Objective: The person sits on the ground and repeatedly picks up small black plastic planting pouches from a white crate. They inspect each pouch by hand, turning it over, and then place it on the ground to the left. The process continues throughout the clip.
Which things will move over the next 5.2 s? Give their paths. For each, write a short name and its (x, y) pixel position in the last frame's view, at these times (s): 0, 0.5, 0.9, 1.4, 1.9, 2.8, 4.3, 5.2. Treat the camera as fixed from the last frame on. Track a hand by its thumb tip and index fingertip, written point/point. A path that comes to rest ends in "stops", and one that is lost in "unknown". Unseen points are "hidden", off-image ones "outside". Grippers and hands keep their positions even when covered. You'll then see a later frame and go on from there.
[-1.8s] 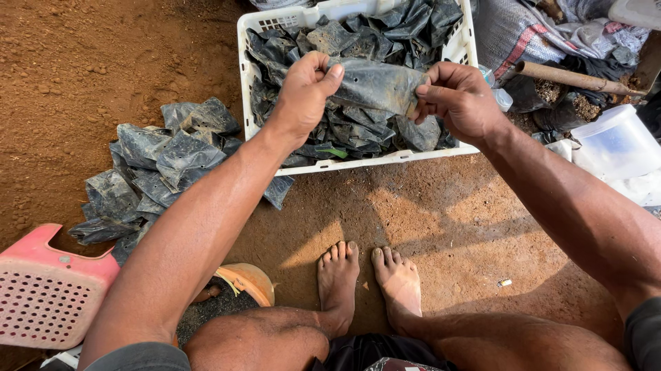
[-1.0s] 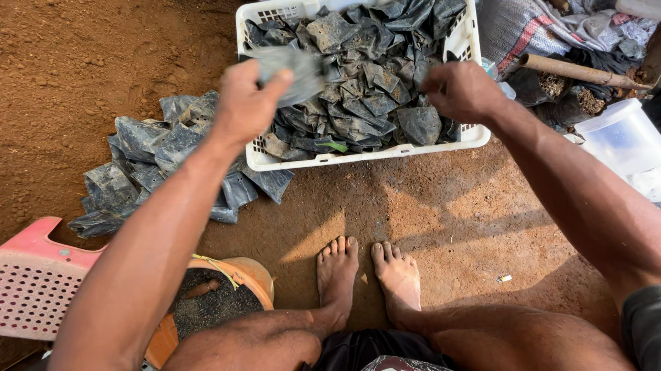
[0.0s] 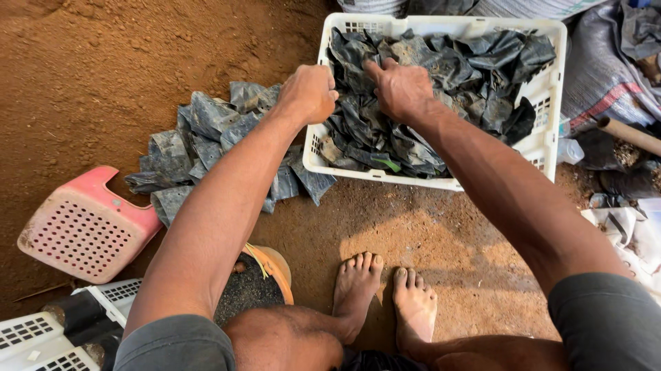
mud-stained black plastic pouch: (409, 53) (386, 43) (409, 59) (407, 48) stops
dusty black plastic pouch: hidden hidden hidden hidden (374, 35) (388, 39) (405, 72) (409, 57)
left hand: (336, 96)/(328, 90) (382, 63)/(369, 27) (380, 40)/(386, 38) (370, 22)/(358, 30) (379, 54)/(369, 26) (368, 53)/(365, 28) (364, 64)/(366, 51) (379, 82)/(365, 59)
right hand: (380, 85)/(376, 71) (414, 58)/(413, 65) (458, 49)/(445, 46) (447, 45)/(443, 46) (405, 97)/(403, 96) (399, 71)/(414, 57) (451, 68)/(447, 73) (462, 61)/(457, 69)

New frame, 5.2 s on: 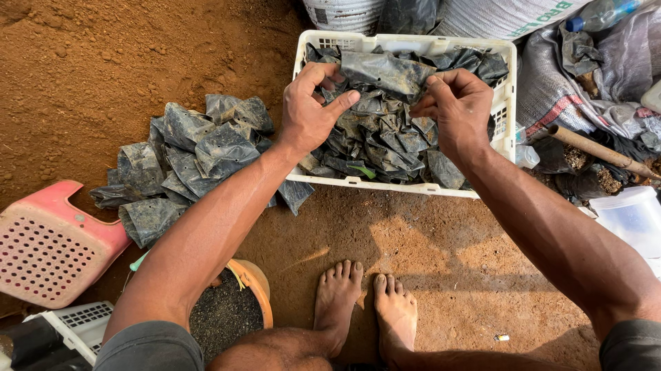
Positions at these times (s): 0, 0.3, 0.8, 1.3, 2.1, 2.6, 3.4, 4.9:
dusty black plastic pouch: (384, 73) (381, 70) (361, 70) (262, 120) (221, 150) stops
black plastic pouch: hidden hidden hidden (484, 55) (484, 70) (461, 89) (423, 117) hidden
black plastic pouch: hidden hidden hidden hidden hidden hidden (473, 65) (452, 53)
left hand: (357, 96)/(344, 75) (351, 91)/(339, 71) (336, 73)/(325, 68) (243, 94)/(239, 99) (337, 121)/(328, 116) (377, 102)/(375, 100) (388, 127)/(379, 134) (131, 109)/(122, 90)
right hand: (433, 78)/(429, 85) (430, 79)/(425, 86) (408, 75)/(406, 83) (447, 78)/(439, 72) (488, 86)/(485, 88) (498, 94)/(497, 97) (465, 118)/(466, 117) (472, 64)/(471, 60)

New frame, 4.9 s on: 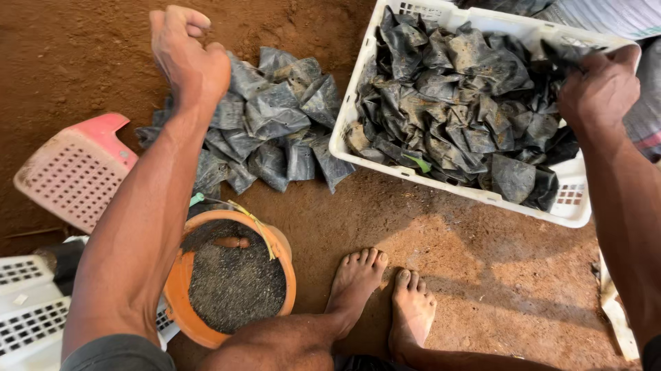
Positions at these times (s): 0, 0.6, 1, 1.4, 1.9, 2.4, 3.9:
black plastic pouch: (568, 56) (524, 118) (504, 135) (492, 107) (471, 125) (469, 126) (236, 34)
black pouch with muddy tan end: hidden hidden hidden hidden (587, 102) (587, 102) (491, 66)
left hand: (205, 50)/(201, 28) (504, 103)/(516, 76) (485, 101)/(472, 99) (451, 73)/(442, 79) (442, 86)/(432, 90) (455, 67)/(438, 72) (441, 79)/(422, 60)
right hand: (584, 73)/(585, 68) (531, 94)/(530, 116) (521, 103)/(517, 116) (525, 128)/(529, 111) (498, 127)/(504, 120) (504, 135)/(504, 139) (536, 50)/(528, 60)

